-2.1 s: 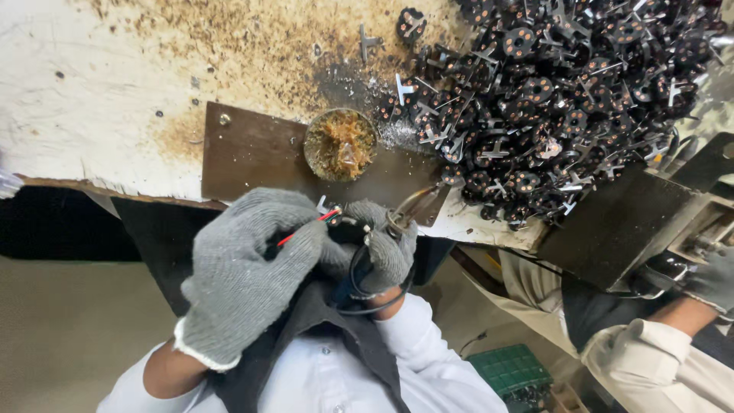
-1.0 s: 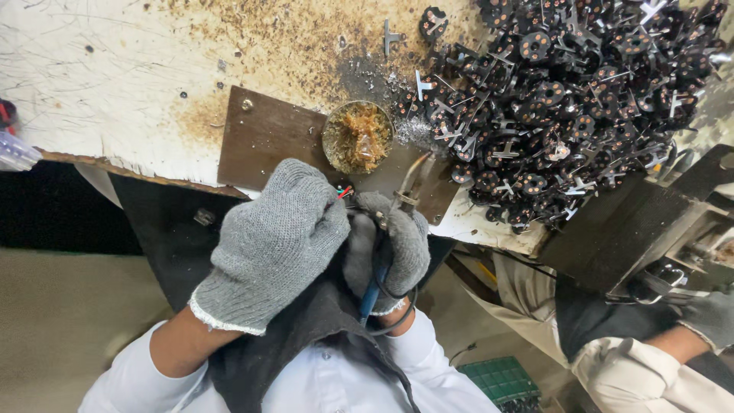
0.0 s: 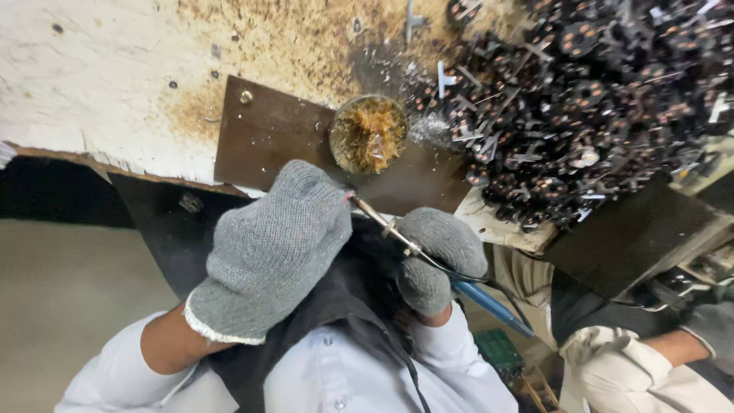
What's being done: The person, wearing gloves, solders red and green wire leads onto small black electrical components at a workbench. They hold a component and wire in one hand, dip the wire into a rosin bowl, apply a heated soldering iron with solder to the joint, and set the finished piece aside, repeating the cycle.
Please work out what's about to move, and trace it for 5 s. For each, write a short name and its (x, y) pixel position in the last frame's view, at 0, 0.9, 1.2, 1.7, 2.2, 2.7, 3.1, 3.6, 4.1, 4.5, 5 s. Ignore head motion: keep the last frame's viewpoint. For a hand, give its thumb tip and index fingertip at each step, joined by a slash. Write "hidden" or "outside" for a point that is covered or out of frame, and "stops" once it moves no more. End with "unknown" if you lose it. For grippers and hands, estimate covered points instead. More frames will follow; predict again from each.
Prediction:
blue-handled soldering iron: (434, 264) (435, 264) (423, 269) (417, 263) (403, 255) (423, 256) (523, 289) (497, 159) (419, 231) (417, 212) (393, 221)
small round black component: (349, 192) (353, 191) (352, 189) (353, 187) (349, 184) (352, 182) (354, 187) (349, 186) (352, 186) (351, 186) (352, 177)
left hand: (342, 223)/(338, 201) (346, 221)/(339, 205) (346, 221)/(340, 204) (348, 216)/(340, 201) (350, 204)/(332, 195) (352, 199)/(330, 198) (354, 201)/(335, 195) (349, 199)/(327, 196) (351, 202)/(327, 199) (351, 201)/(327, 200) (344, 196)/(323, 181)
right hand: (398, 253)/(404, 232) (398, 262)/(406, 238) (381, 267)/(389, 243) (376, 258)/(382, 229) (378, 255)/(382, 224) (388, 245)/(387, 222) (467, 244)/(465, 199) (469, 159)/(499, 137) (396, 208)/(403, 208) (401, 183)/(429, 167) (391, 203)/(396, 185)

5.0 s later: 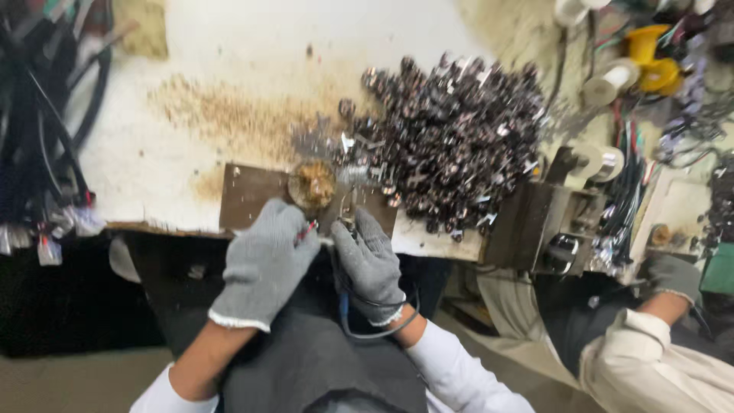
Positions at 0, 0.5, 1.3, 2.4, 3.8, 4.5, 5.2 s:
blue-handled soldering iron: (346, 247) (349, 241) (359, 238) (392, 238) (386, 257) (379, 262) (386, 242)
black cable with red and green leads: (304, 232) (274, 62) hidden hidden hidden hidden hidden
small round black component: (313, 224) (413, 80) hidden hidden hidden hidden hidden
black cable with red and green leads: hidden hidden hidden hidden (343, 259) (325, 258) (296, 234)
left hand: (310, 239)/(294, 230) (358, 108)/(378, 71) (356, 273)/(356, 269) (196, 233)/(190, 198) (331, 271)/(330, 260) (316, 258)/(312, 254) (298, 220)/(290, 222)
right hand: (344, 236)/(340, 218) (339, 221)/(341, 214) (336, 223)/(342, 204) (375, 245)/(382, 219) (346, 268)/(378, 227) (338, 280)/(373, 242) (360, 236)/(380, 221)

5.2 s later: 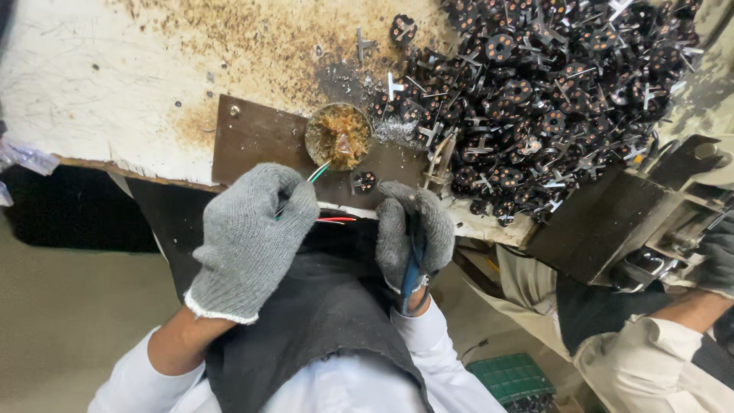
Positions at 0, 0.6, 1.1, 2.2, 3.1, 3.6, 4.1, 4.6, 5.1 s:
blue-handled soldering iron: (422, 220) (405, 231) (395, 264) (396, 264) (388, 267) (405, 258) (416, 241) (506, 263) (436, 232)
black cable with red and green leads: (312, 197) (320, 214) (323, 214) (324, 211) (327, 212) (325, 212) (326, 204) stops
small round black component: (365, 181) (330, 191) (334, 191) (333, 190) (335, 189) (334, 191) (333, 188) stops
left hand: (316, 180)/(305, 180) (317, 207)/(310, 198) (322, 214)/(312, 202) (330, 215)/(314, 208) (333, 220)/(317, 209) (330, 214)/(315, 210) (329, 209)/(315, 206) stops
right hand: (390, 204)/(421, 195) (371, 222)/(394, 200) (375, 255)/(378, 237) (370, 250)/(376, 231) (368, 249)/(371, 233) (371, 243)/(377, 230) (391, 239)/(388, 219) (462, 259)/(473, 242) (415, 240)/(411, 211)

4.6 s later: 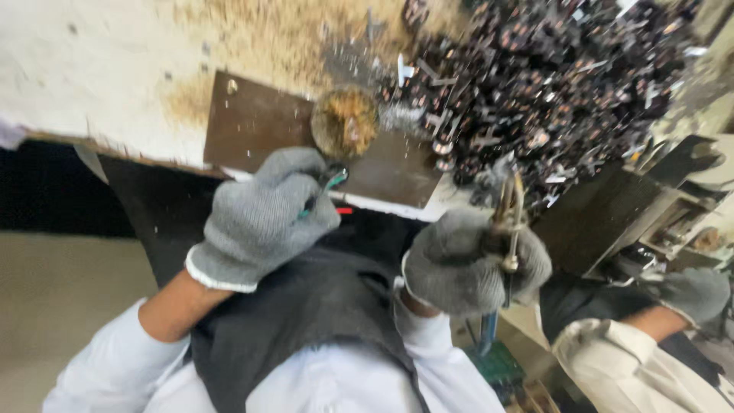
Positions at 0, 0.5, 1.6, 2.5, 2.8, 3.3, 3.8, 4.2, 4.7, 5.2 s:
blue-handled soldering iron: (505, 258) (437, 225) (411, 247) (420, 218) (388, 241) (373, 203) (363, 213) (376, 221) (380, 223) (398, 257)
black cable with red and green leads: (325, 194) (329, 195) (344, 247) (327, 173) (309, 217) (332, 168) (328, 167) (320, 189) (332, 186) (329, 188)
small round black component: (336, 174) (338, 176) hidden hidden (323, 197) (342, 170) (336, 175) stops
left hand: (326, 197)/(312, 197) (330, 198)/(316, 195) (344, 263)/(340, 254) (337, 171)/(318, 176) (328, 211)/(318, 209) (317, 183)/(321, 182) (318, 178)/(316, 176) (325, 196)/(316, 188) (332, 202)/(316, 195) (332, 199)/(317, 197)
right hand: (461, 253)/(472, 236) (415, 234)/(411, 204) (352, 248)/(379, 232) (386, 193)/(386, 189) (345, 228)/(365, 212) (344, 184)/(377, 179) (325, 193)/(357, 185) (344, 192)/(353, 192) (362, 205)/(372, 197) (384, 247)/(388, 230)

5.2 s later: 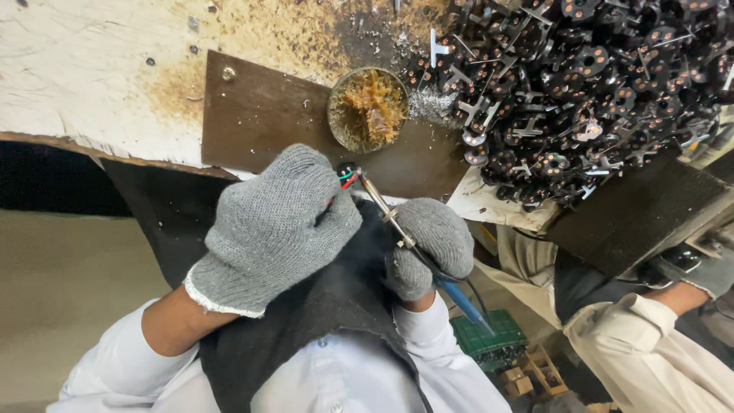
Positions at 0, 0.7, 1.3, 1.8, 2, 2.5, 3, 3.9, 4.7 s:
blue-handled soldering iron: (415, 250) (401, 250) (434, 250) (429, 247) (433, 245) (428, 247) (425, 242) (452, 101) (379, 212)
left hand: (346, 195)/(330, 194) (351, 194)/(331, 193) (349, 204)/(329, 194) (347, 206)/(325, 194) (351, 214)/(325, 197) (352, 211)/(324, 196) (352, 207)/(325, 194) (355, 195)/(329, 187) (342, 187)/(313, 183)
right hand: (400, 240)/(404, 220) (386, 239)/(392, 215) (397, 240)/(396, 222) (401, 233)/(400, 215) (404, 236)/(403, 216) (396, 238)/(391, 220) (396, 236)/(393, 218) (434, 105)/(421, 72) (384, 187)/(390, 163)

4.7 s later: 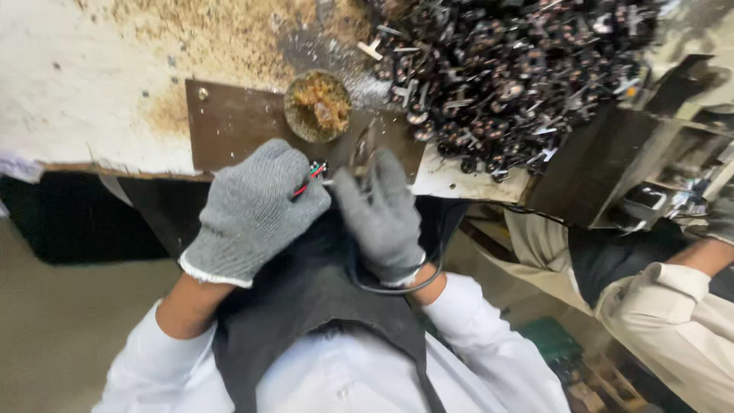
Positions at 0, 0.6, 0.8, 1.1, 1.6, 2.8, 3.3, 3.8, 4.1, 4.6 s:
blue-handled soldering iron: (358, 201) (372, 175) (367, 180) (382, 189) (411, 184) (522, 198) (459, 190) (411, 204) (408, 217) (411, 215)
black cable with red and green leads: (307, 182) outside hidden hidden hidden hidden hidden hidden hidden hidden
black cable with red and green leads: hidden hidden hidden hidden hidden (332, 215) (343, 208) (347, 226) (330, 232) (345, 237)
left hand: (319, 181)/(292, 180) outside unknown
right hand: (360, 179)/(357, 155) (347, 165)/(351, 147) (344, 162)/(354, 149) (368, 172)/(383, 155) (396, 181)/(399, 152) (432, 212)/(457, 183) (389, 212)/(443, 170) (357, 228)/(392, 186) (356, 227)/(398, 188) (356, 236)/(407, 188)

